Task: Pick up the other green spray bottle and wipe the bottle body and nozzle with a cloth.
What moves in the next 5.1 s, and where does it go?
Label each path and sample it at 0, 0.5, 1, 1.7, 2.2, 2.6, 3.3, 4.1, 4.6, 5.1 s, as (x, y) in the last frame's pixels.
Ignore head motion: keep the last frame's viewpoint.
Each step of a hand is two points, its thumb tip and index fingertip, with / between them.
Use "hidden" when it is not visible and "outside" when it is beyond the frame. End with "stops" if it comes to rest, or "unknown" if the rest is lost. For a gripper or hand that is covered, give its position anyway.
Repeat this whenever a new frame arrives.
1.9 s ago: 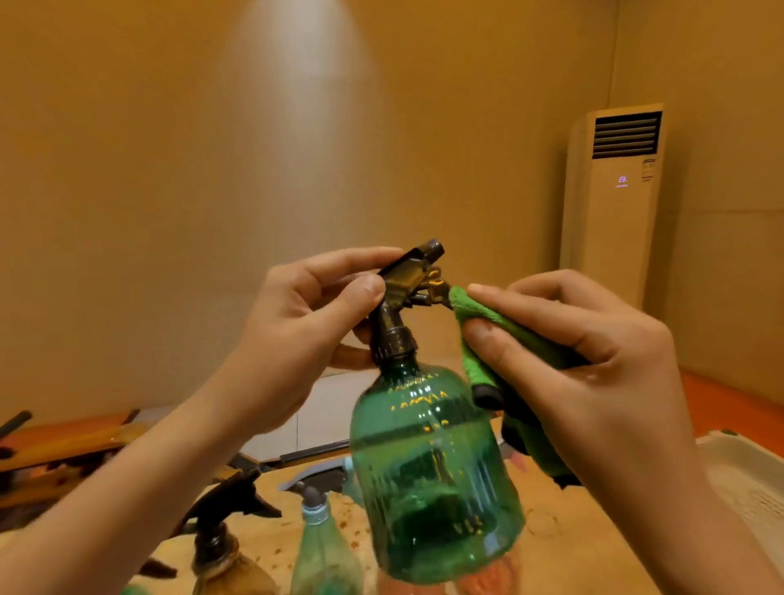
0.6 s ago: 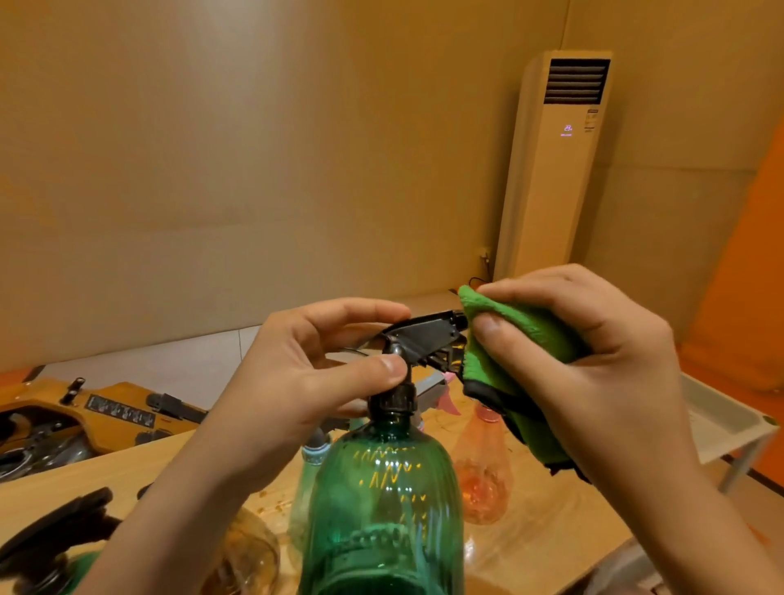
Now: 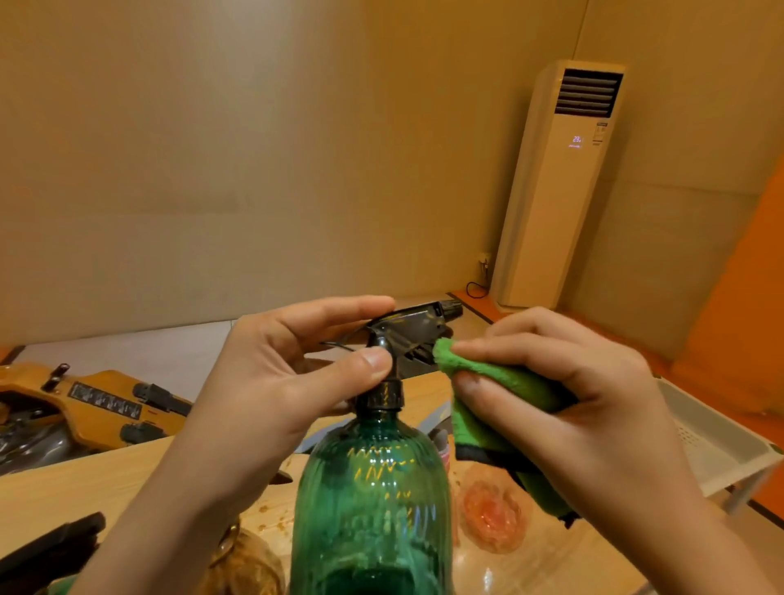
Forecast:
green ribbed spray bottle: (375, 485) (363, 470) (361, 471) (372, 464) (405, 463) (408, 463) (396, 464) (387, 464) (378, 464) (379, 464)
green cloth with black trim: (502, 423) (500, 408) (495, 413) (493, 403) (500, 397) (488, 355) (468, 358) (469, 365) (476, 354) (459, 379)
left hand: (385, 366)/(392, 299) (363, 359)/(375, 295) (377, 352)/(374, 294) (376, 348)/(374, 288) (391, 382)/(392, 283) (403, 394)/(403, 292) (388, 384)/(389, 290) (381, 372)/(383, 279) (372, 371)/(379, 276) (376, 373)/(376, 274)
right hand: (467, 377)/(454, 350) (464, 362)/(456, 339) (459, 366)/(451, 341) (452, 364)/(451, 339) (469, 351)/(463, 331) (463, 311)/(456, 281) (436, 322)/(428, 298) (433, 324)/(421, 305) (445, 311)/(438, 289) (409, 333)/(398, 312)

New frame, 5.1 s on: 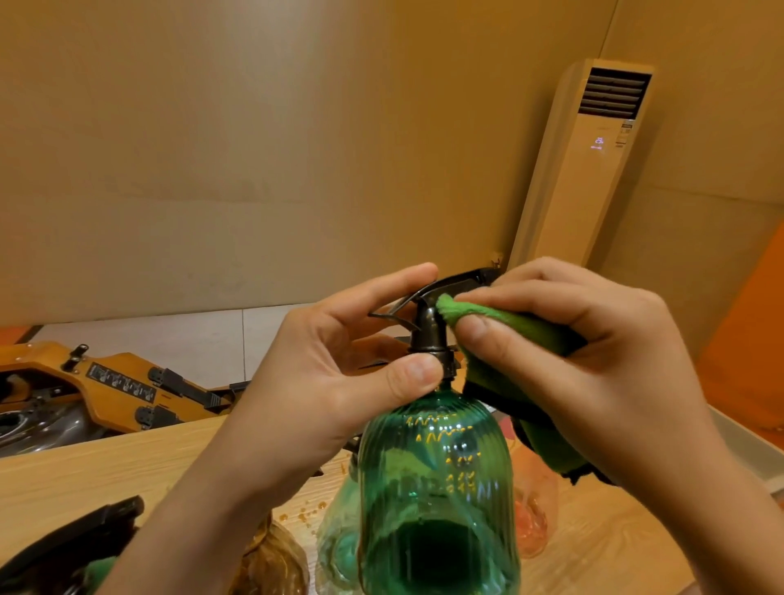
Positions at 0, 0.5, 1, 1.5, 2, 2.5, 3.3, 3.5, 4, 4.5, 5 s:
green ribbed spray bottle: (436, 464) (446, 460) (454, 461) (441, 469) (447, 482) (453, 489) (448, 469) (448, 465) (455, 466) (515, 503) (563, 594)
green cloth with black trim: (521, 380) (528, 386) (564, 378) (540, 390) (594, 368) (602, 374) (565, 397) (565, 390) (599, 410) (643, 455) (650, 495)
left hand: (435, 370)/(431, 268) (451, 379)/(447, 266) (478, 411)/(464, 278) (465, 419)/(471, 312) (483, 431)/(501, 306) (514, 443)/(505, 310) (443, 369)/(435, 284) (439, 368)/(435, 280) (457, 373)/(441, 274) (477, 369)/(493, 301) (568, 367)/(617, 293)
right hand: (467, 329)/(454, 308) (470, 339)/(457, 318) (507, 323)/(497, 303) (483, 367)/(465, 341) (540, 327)/(518, 303) (552, 326)/(532, 294) (519, 338)/(501, 313) (527, 324)/(518, 301) (554, 357)/(558, 327) (564, 376)/(613, 371) (571, 428)/(585, 421)

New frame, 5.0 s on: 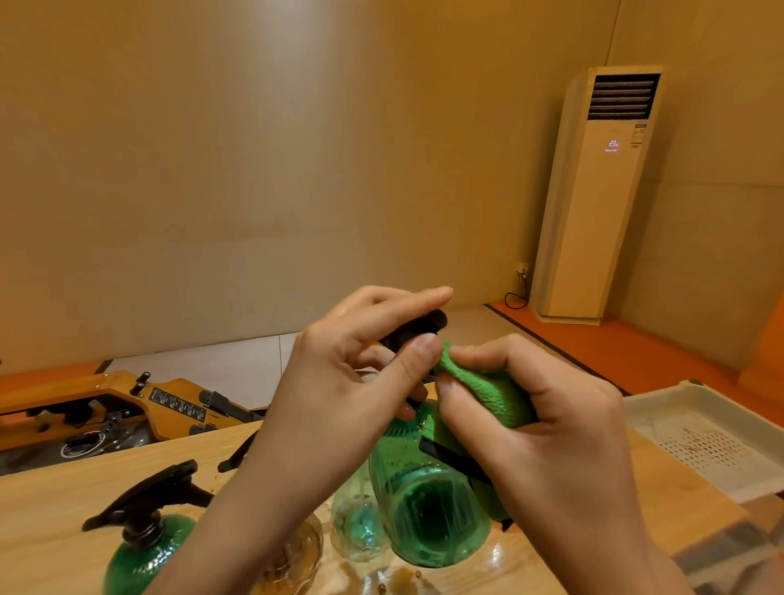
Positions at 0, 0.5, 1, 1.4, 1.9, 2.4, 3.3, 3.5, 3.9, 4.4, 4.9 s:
green ribbed spray bottle: (423, 472) (439, 334) (430, 335) (450, 481) (446, 445) (425, 431) (395, 420) (385, 422) (387, 422) (396, 411) (394, 417)
green cloth with black trim: (484, 417) (520, 449) (486, 463) (508, 445) (487, 377) (482, 360) (448, 361) (433, 364) (447, 359) (428, 363) (446, 368)
left hand: (434, 342)/(457, 295) (452, 348)/(445, 327) (400, 345)/(415, 303) (378, 349)/(409, 332) (380, 325)/(403, 303) (359, 315)/(381, 292) (346, 311)/(368, 287) (350, 311)/(372, 294) (348, 314)/(369, 299) (354, 313)/(368, 291) (339, 314)/(357, 292)
right hand: (441, 381)/(445, 374) (480, 401)/(482, 368) (425, 408)/(433, 380) (448, 393)/(451, 373) (456, 354)/(446, 333) (455, 337)/(446, 315) (418, 338)/(413, 317) (407, 348)/(399, 329) (418, 339)/(415, 319) (398, 352)/(389, 334) (402, 360)/(394, 343)

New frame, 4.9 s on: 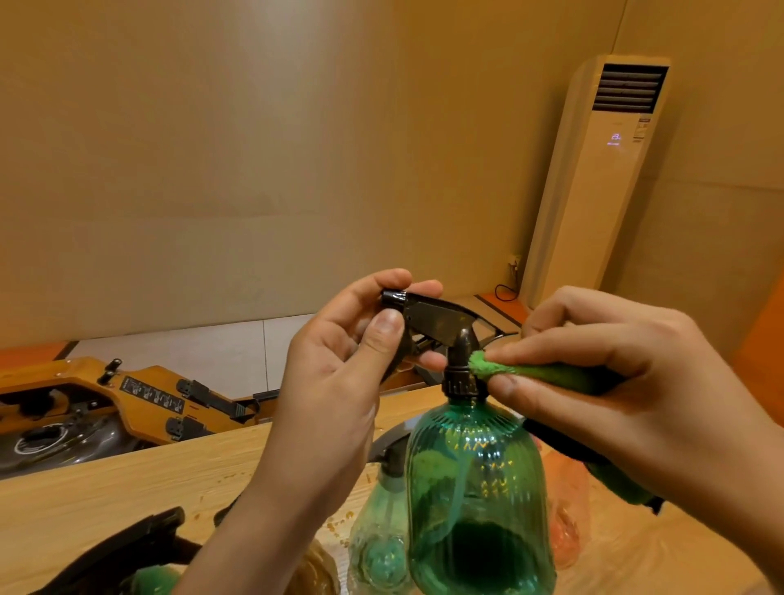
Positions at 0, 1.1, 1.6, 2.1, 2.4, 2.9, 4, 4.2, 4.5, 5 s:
green ribbed spray bottle: (475, 466) (511, 501) (511, 499) (489, 502) (503, 496) (523, 432) (533, 358) (519, 349) (503, 330) (511, 337)
green cloth with black trim: (566, 405) (526, 388) (582, 391) (587, 417) (576, 409) (607, 350) (606, 288) (598, 286) (623, 306) (627, 347)
left hand: (394, 317)/(414, 287) (441, 334)/(455, 313) (428, 338)/(441, 310) (417, 339)/(435, 310) (419, 333)/(434, 295) (482, 385)/(460, 280) (550, 466)/(494, 293) (542, 459)/(481, 288) (496, 435)/(470, 280) (511, 451)/(479, 288)
right hand: (495, 389)/(477, 362) (463, 390)/(446, 367) (510, 351)/(505, 335) (517, 363)/(501, 348) (512, 351)/(520, 348) (563, 292)/(575, 286) (568, 225)/(581, 219) (563, 222)/(566, 213) (591, 230)/(587, 209) (562, 274)/(553, 271)

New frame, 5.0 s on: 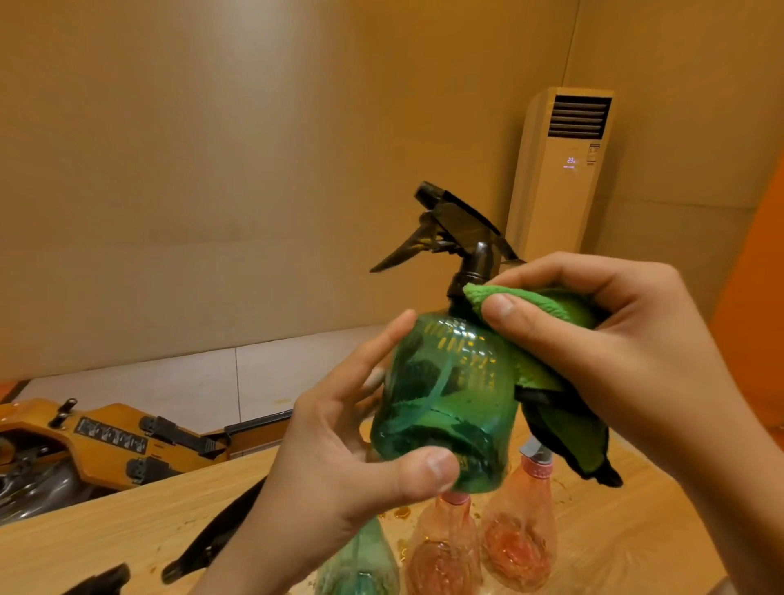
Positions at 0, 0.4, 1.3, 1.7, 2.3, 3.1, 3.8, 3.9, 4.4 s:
green ribbed spray bottle: (451, 368) (459, 367) (421, 358) (430, 362) (411, 347) (448, 351) (455, 375) (440, 371) (440, 369)
green cloth with black trim: (551, 374) (558, 368) (520, 406) (512, 392) (496, 439) (545, 408) (547, 386) (531, 401) (526, 381)
left hand: (453, 481)/(422, 322) (468, 495)/(427, 328) (444, 468)/(396, 314) (460, 474)/(406, 317) (455, 457)/(387, 297) (462, 462)/(407, 304) (477, 473)/(440, 327) (467, 464)/(427, 321) (465, 464)/(424, 319)
right hand: (491, 308)/(485, 305) (508, 302)/(501, 299) (480, 350)/(470, 332) (472, 338)/(467, 321) (456, 384)/(470, 367) (519, 341)/(522, 337) (494, 320)/(489, 317) (486, 342)/(476, 336) (485, 314)/(476, 304)

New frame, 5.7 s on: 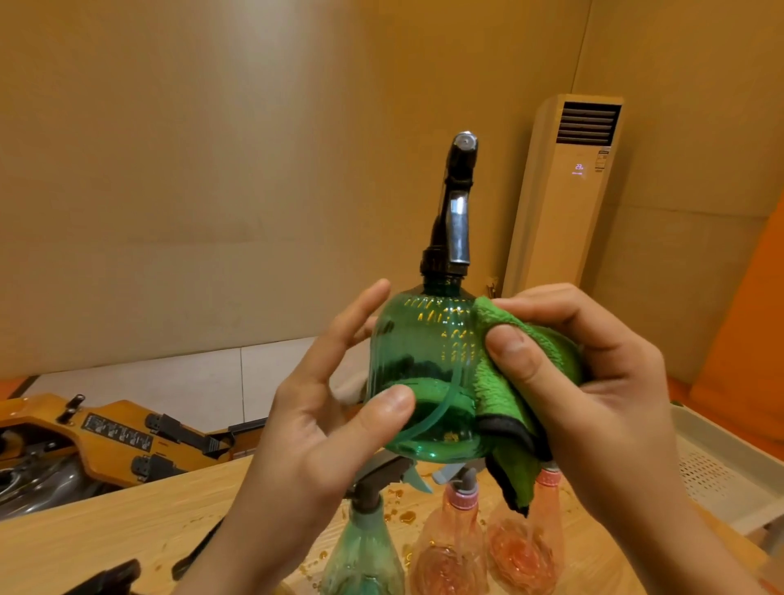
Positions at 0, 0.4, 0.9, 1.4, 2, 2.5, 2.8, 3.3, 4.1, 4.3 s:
green cloth with black trim: (514, 395) (521, 399) (505, 389) (505, 389) (485, 406) (498, 385) (497, 398) (515, 397) (523, 394) (501, 409)
left hand: (408, 407)/(399, 297) (429, 422)/(412, 307) (449, 421)/(407, 300) (427, 418)/(411, 302) (456, 443)/(424, 307) (438, 422)/(387, 282) (455, 433)/(421, 305) (467, 440)/(437, 312) (469, 449)/(416, 310) (462, 447)/(409, 311)
right hand: (498, 338)/(487, 324) (504, 337)/(492, 329) (484, 320)/(474, 304) (491, 324)/(478, 309) (464, 353)/(472, 308) (493, 326)/(490, 291) (488, 333)/(482, 293) (496, 325)/(484, 291) (507, 330)/(508, 295) (488, 347)/(485, 312)

